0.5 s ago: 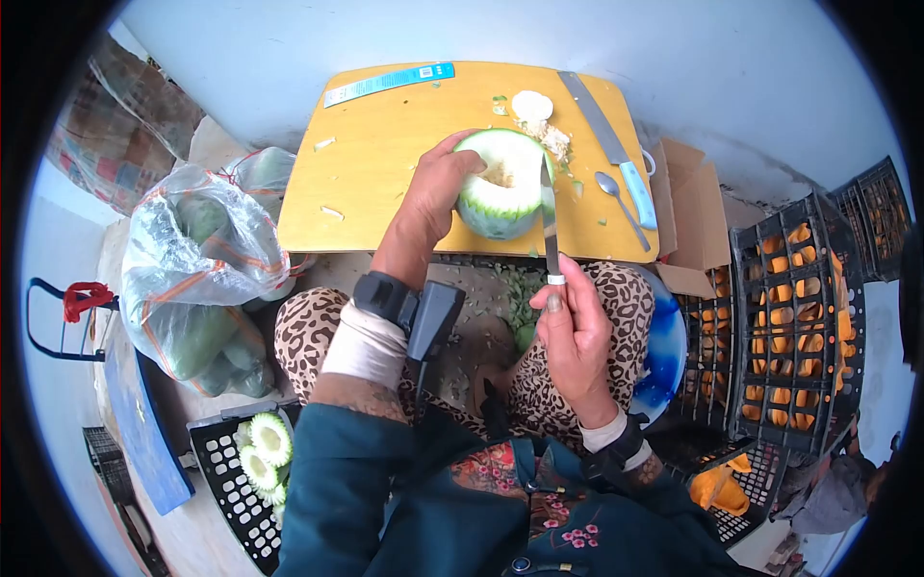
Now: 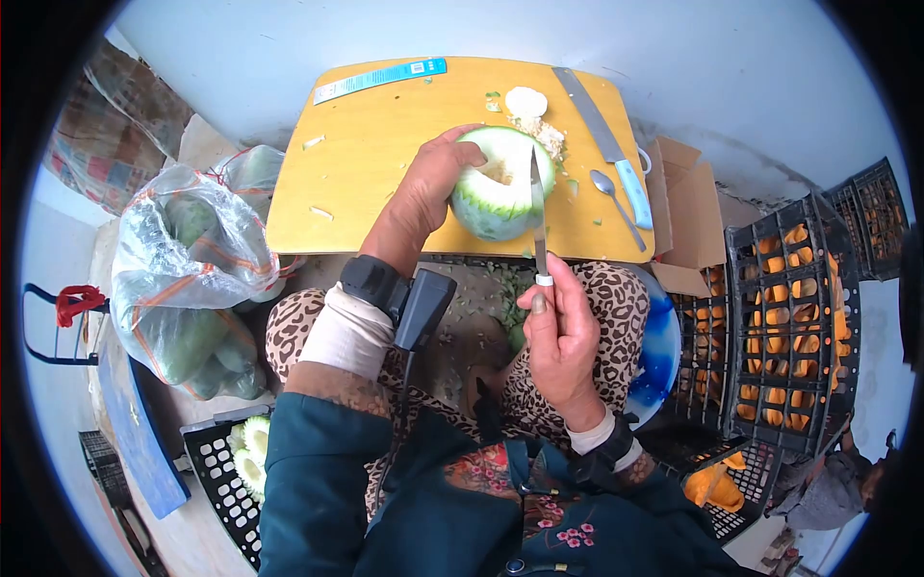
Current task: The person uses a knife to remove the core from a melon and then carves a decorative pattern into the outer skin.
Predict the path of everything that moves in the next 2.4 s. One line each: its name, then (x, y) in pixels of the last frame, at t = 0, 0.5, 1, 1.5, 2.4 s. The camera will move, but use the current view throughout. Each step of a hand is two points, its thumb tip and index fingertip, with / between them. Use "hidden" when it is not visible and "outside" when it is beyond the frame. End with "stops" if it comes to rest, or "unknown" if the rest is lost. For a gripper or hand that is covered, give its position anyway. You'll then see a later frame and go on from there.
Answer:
right hand: (537, 303)/(546, 261) (536, 308)/(545, 266) (538, 312)/(546, 271) (539, 311)/(548, 270) (538, 284)/(547, 246)

